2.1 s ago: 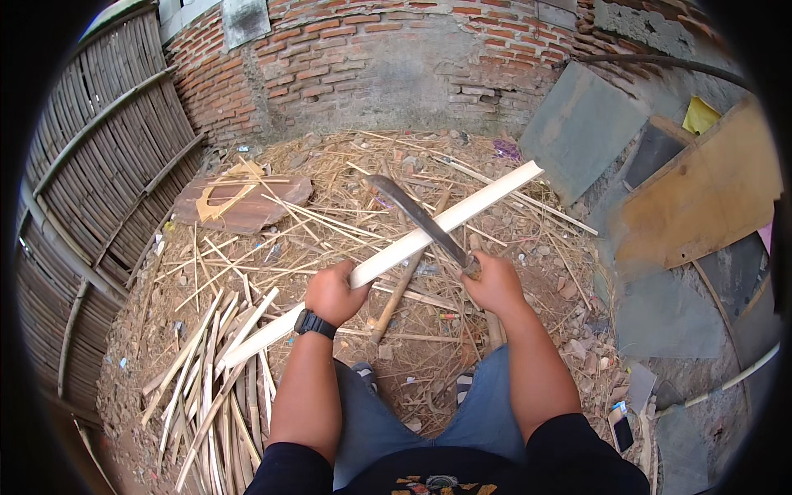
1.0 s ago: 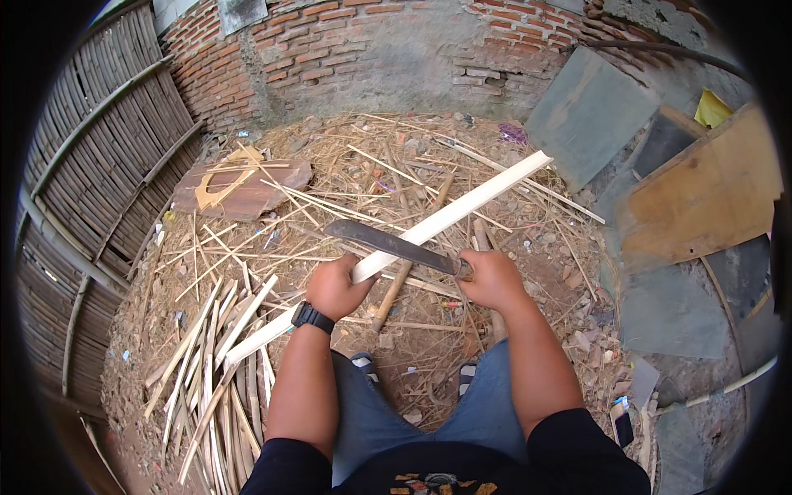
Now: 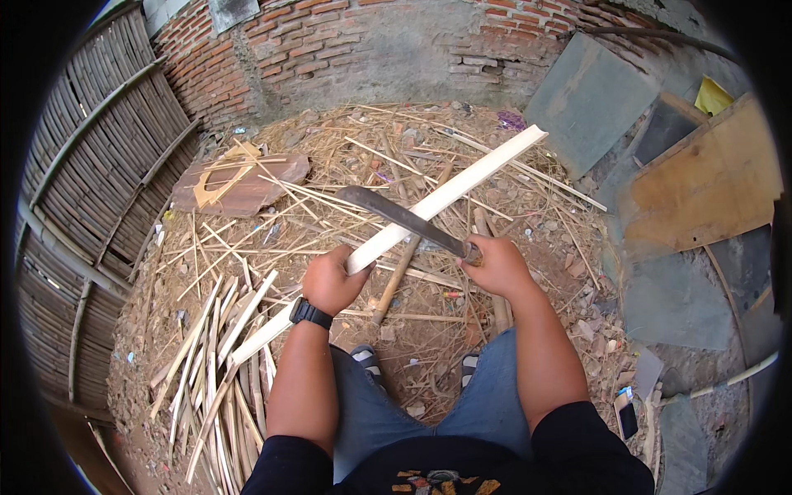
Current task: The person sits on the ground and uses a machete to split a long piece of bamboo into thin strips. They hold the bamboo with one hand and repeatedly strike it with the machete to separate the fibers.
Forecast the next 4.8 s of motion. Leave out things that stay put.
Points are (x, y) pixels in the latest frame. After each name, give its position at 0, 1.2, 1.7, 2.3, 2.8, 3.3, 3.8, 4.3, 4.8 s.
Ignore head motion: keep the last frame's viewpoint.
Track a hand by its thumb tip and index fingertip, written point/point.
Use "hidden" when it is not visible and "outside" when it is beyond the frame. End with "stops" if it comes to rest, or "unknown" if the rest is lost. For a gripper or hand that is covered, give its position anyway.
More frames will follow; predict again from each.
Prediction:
dark steel machete: (411, 222) (427, 202) (457, 182) (458, 185) (435, 204) (432, 204) (432, 205) (426, 208) (419, 216)
right hand: (461, 264)/(468, 247) (465, 256)/(473, 239) (478, 241)/(490, 227) (477, 243)/(490, 224) (470, 253)/(479, 236) (466, 256)/(477, 237) (465, 256)/(476, 237) (462, 260)/(471, 238) (459, 263)/(465, 242)

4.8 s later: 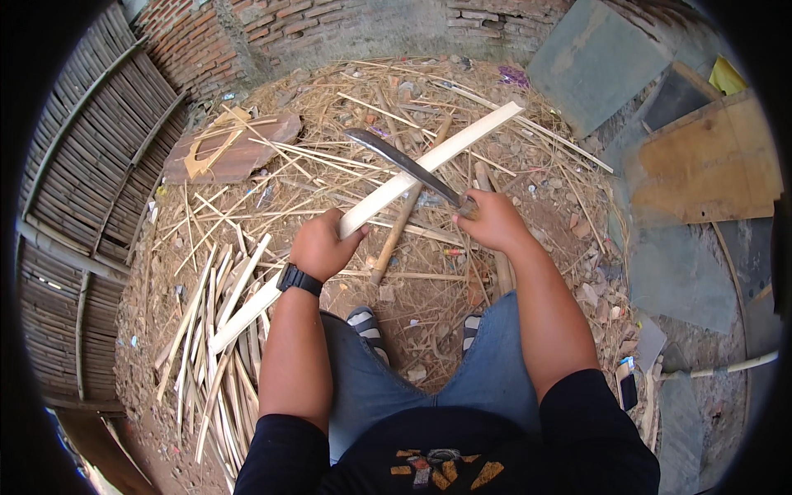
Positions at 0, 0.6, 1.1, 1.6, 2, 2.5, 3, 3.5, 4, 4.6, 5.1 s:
pale flat bamboo slat: hidden (370, 210) (370, 210) (371, 210) (371, 210) (373, 212) (365, 204) (366, 203) stops
dark steel machete: (415, 170) (404, 177) (401, 178) (400, 179) (400, 179) (401, 182) (434, 147) (425, 151) (414, 159) (388, 187) (395, 180)
right hand: (458, 219)/(464, 197) (451, 226)/(459, 206) (451, 223)/(456, 209) (450, 224)/(456, 207) (449, 224)/(455, 205) (451, 224)/(456, 201) (464, 204)/(478, 187) (459, 210)/(470, 194) (454, 217)/(464, 199) (446, 227)/(451, 207) (451, 223)/(460, 202)

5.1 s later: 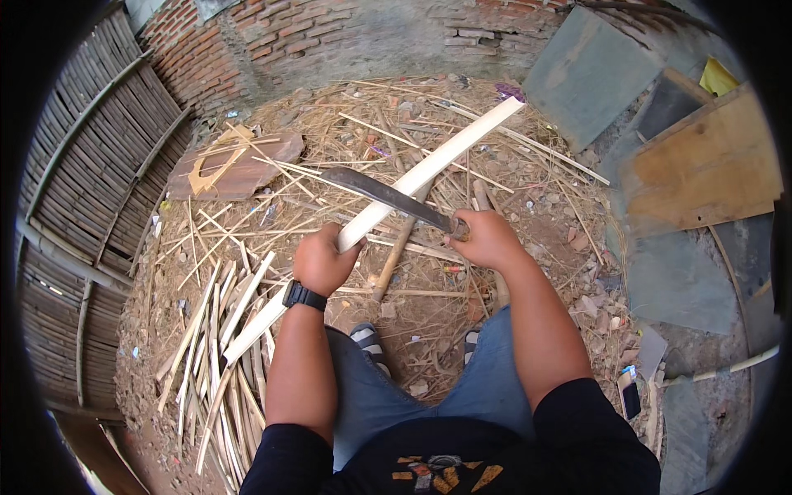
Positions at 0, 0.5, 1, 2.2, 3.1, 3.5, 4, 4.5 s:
dark steel machete: (396, 199) (427, 174) (444, 160) (427, 176) (437, 163) (417, 184) stops
right hand: (450, 240)/(459, 220) (460, 230)/(470, 212) (468, 219)/(479, 206) (464, 228)/(472, 211) (463, 224)/(474, 207) (454, 234)/(464, 215) stops

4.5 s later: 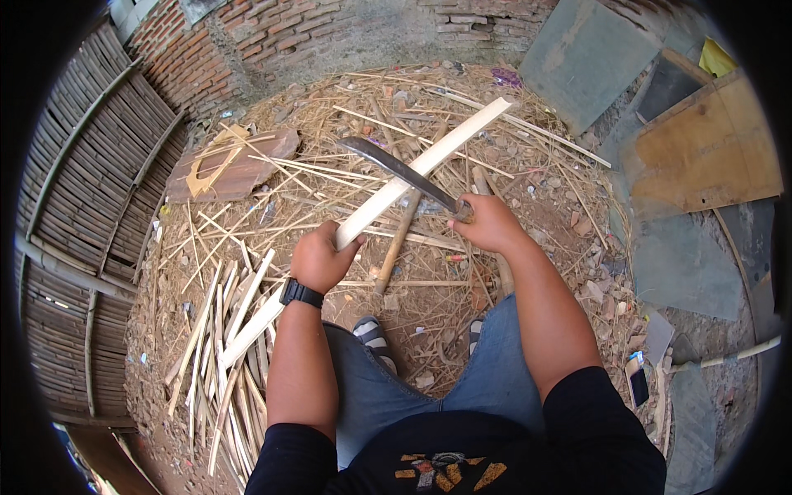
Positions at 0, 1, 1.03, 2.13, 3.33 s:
dark steel machete: (410, 176) (403, 181) (403, 181) (399, 185) (400, 190)

